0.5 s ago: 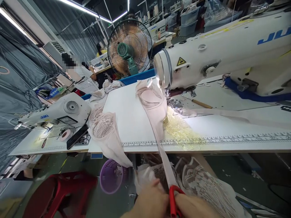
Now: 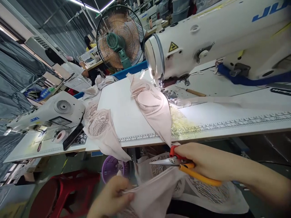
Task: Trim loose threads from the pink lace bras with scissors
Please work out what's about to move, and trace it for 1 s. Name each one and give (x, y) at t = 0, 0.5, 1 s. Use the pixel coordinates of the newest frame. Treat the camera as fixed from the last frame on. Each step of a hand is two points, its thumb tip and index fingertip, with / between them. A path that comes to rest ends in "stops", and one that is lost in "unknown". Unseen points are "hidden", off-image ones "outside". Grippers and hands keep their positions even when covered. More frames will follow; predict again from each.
red and orange handled scissors: (181, 163) (173, 176) (172, 171)
pink lace bra: (157, 191) (165, 191) (175, 192)
right hand: (185, 164)/(185, 167) (182, 184)/(182, 183) (180, 177)/(184, 175)

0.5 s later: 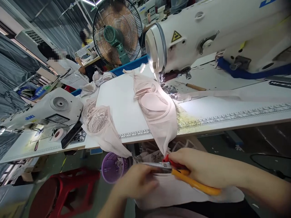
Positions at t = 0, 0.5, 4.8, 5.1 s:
red and orange handled scissors: (175, 169) (175, 165) (192, 181) (188, 177)
pink lace bra: (168, 185) (177, 185) (178, 184) (168, 181)
right hand: (184, 176)/(185, 175) (182, 170)/(186, 168) (194, 182)/(187, 180) (184, 180)/(195, 183)

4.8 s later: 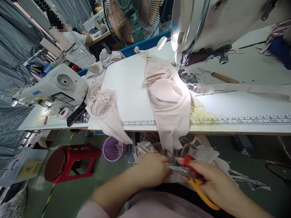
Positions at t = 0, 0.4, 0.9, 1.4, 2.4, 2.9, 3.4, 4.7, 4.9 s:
red and orange handled scissors: (191, 176) (188, 170) (193, 173) (201, 173) (196, 171) (201, 182) (200, 190) (223, 88) (223, 88)
pink lace bra: (175, 176) (165, 171) (166, 170) (172, 182) (176, 172) (174, 170) (169, 170) (170, 169) (162, 173)
left hand: (171, 172)/(168, 171) (148, 161)/(154, 158) (145, 153)/(147, 149) (171, 164)/(167, 146) (169, 155)/(162, 156) (164, 148)/(161, 152) (158, 146)/(155, 149) (149, 158)/(145, 158) (146, 168)/(142, 166)
right hand: (192, 177)/(185, 174) (183, 173)/(194, 178) (186, 174)/(197, 181) (191, 170)/(186, 159) (182, 171)/(177, 161) (196, 176)/(187, 176) (188, 183)/(184, 183) (191, 157)/(182, 149) (171, 168)/(169, 174)

